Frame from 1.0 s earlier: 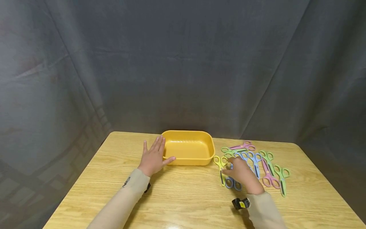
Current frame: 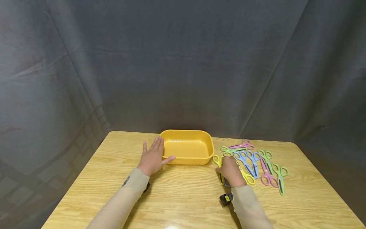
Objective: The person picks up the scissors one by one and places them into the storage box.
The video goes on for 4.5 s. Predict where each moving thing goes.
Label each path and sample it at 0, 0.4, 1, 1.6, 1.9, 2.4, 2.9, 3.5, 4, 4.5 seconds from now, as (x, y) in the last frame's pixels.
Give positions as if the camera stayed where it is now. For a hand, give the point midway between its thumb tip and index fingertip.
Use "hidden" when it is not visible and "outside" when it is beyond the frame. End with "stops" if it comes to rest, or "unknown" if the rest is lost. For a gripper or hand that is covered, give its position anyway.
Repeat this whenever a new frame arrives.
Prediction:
yellow scissors: (221, 168) (220, 168) (220, 168) (221, 163) (222, 159) (225, 156) (224, 152) (216, 146) (206, 141) (200, 139)
right hand: (223, 171) (223, 170) (222, 170) (223, 165) (224, 161) (227, 157) (226, 151) (217, 144) (208, 141) (202, 139)

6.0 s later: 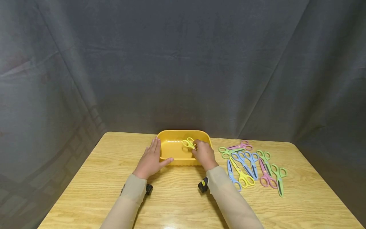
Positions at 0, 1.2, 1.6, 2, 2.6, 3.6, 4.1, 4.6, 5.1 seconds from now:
yellow scissors: (194, 147) (188, 153) stops
right hand: (195, 148) (195, 153) (195, 152) (196, 149) (197, 147) (219, 149) (226, 156) (233, 165) (233, 168)

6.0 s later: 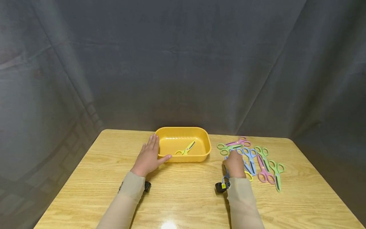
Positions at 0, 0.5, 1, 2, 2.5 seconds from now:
blue scissors: (228, 172) (228, 171) (229, 167) (228, 158) (225, 152)
right hand: (231, 165) (230, 162) (232, 158) (233, 144) (234, 138)

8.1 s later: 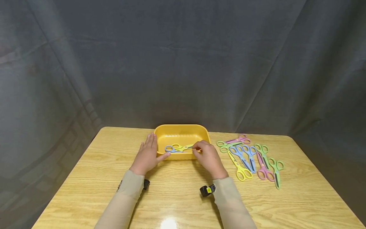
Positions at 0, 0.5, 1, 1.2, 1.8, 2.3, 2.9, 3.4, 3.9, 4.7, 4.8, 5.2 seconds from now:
right hand: (194, 151) (200, 149) (213, 145) (219, 145) (230, 149) (233, 153) (236, 159) stops

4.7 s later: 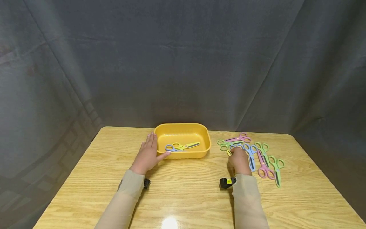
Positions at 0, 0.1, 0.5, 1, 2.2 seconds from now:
right hand: (236, 158) (236, 159) (236, 159) (234, 151) (237, 141)

